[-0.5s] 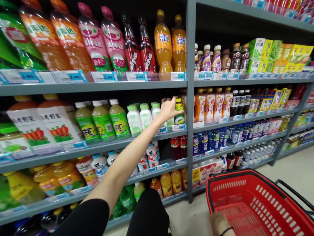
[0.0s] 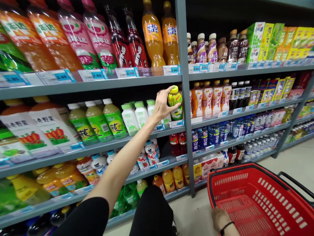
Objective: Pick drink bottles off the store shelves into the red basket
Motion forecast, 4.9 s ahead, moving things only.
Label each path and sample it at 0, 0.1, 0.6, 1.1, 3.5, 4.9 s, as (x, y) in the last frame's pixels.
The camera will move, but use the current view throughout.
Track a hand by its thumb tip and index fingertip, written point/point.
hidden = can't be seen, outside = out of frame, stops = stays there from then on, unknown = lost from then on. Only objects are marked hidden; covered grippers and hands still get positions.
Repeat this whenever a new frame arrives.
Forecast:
yellow and green drink bottle: (175, 103) (173, 98) (179, 139) (198, 150) (206, 152) (215, 161)
red shopping basket: hidden hidden (251, 199) (251, 199) (244, 206) (218, 221)
left hand: (179, 104)/(173, 88) (177, 99)/(168, 82) (174, 124)/(176, 116) (190, 148)/(196, 130) (208, 195)/(208, 192) (196, 189)/(192, 193)

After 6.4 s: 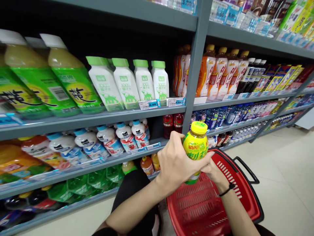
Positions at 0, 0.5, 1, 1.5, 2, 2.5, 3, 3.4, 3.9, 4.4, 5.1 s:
yellow and green drink bottle: (195, 151) (192, 157) (189, 142) (194, 149) (193, 157) (187, 177) (180, 177) (177, 178) (174, 180) stops
red shopping basket: (211, 195) (211, 195) (211, 195) (211, 195) (211, 195) (211, 195) (199, 185) (194, 175) (191, 174) (190, 171) (193, 192)
white coconut water bottle with green cap: (160, 82) (160, 82) (160, 82) (160, 82) (160, 82) (160, 82) (160, 82) (160, 82) (160, 82) (166, 85) (204, 132)
left hand: (210, 152)/(185, 139) (204, 150)/(192, 138) (202, 151)/(191, 130) (193, 133)/(191, 130) (198, 166)/(191, 148) (185, 178)/(187, 172) (172, 168)/(173, 169) (173, 172)/(173, 171) (172, 171)/(171, 168) (172, 173)/(172, 168) (187, 150)/(191, 155)
right hand: (196, 167)/(190, 155) (197, 162)/(189, 151) (185, 158)/(194, 148) (197, 144)/(191, 150) (197, 156)/(196, 143) (185, 174)/(188, 172) (178, 178)/(180, 174) unknown

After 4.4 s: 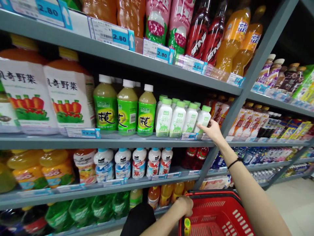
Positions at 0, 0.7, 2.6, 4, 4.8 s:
red shopping basket: (216, 216) outside stops
white coconut water bottle with green cap: (203, 121) (248, 175) (264, 206) (264, 205) (262, 202)
left hand: (190, 214)/(188, 207) (216, 188)/(218, 195) (285, 216)/(260, 192) (284, 217)/(260, 192) (278, 209)/(256, 190)
right hand: (196, 124)/(201, 122) (257, 172)/(236, 169) (272, 221)/(237, 187) (274, 223)/(242, 190) (271, 212)/(237, 186)

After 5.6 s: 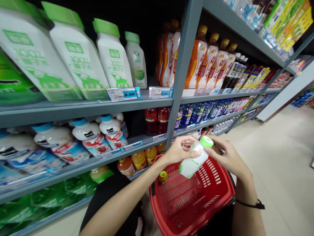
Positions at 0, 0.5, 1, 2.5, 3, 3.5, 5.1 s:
red shopping basket: (190, 191) (190, 191) (190, 191) (189, 185) (183, 173) (181, 171) (196, 185)
white coconut water bottle with green cap: (195, 158) (182, 162) (197, 154) (171, 174) stops
white coconut water bottle with green cap: (115, 60) (115, 60) (115, 60) (115, 60) (115, 60) (122, 66) (207, 147)
left hand: (204, 157)/(199, 146) (186, 159)/(189, 153) (190, 158)/(195, 164) (159, 161)/(161, 160) (162, 160)/(160, 158) (161, 162)/(159, 157) (214, 151)/(203, 128)
right hand: (205, 148)/(201, 139) (190, 156)/(191, 150) (203, 132)/(211, 144) (168, 173)/(170, 169) (166, 159)/(169, 160) (106, 65)/(125, 64) (214, 137)/(191, 137)

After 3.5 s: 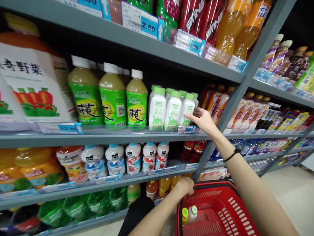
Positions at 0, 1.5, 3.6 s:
red shopping basket: (216, 211) (257, 225) (257, 225)
white coconut water bottle with green cap: (186, 111) (250, 189) (229, 176)
left hand: (193, 193)/(189, 186) (265, 195)/(246, 167) (229, 166)/(234, 164)
right hand: (183, 113)/(188, 110) (259, 180)/(233, 174) (238, 182)/(233, 175)

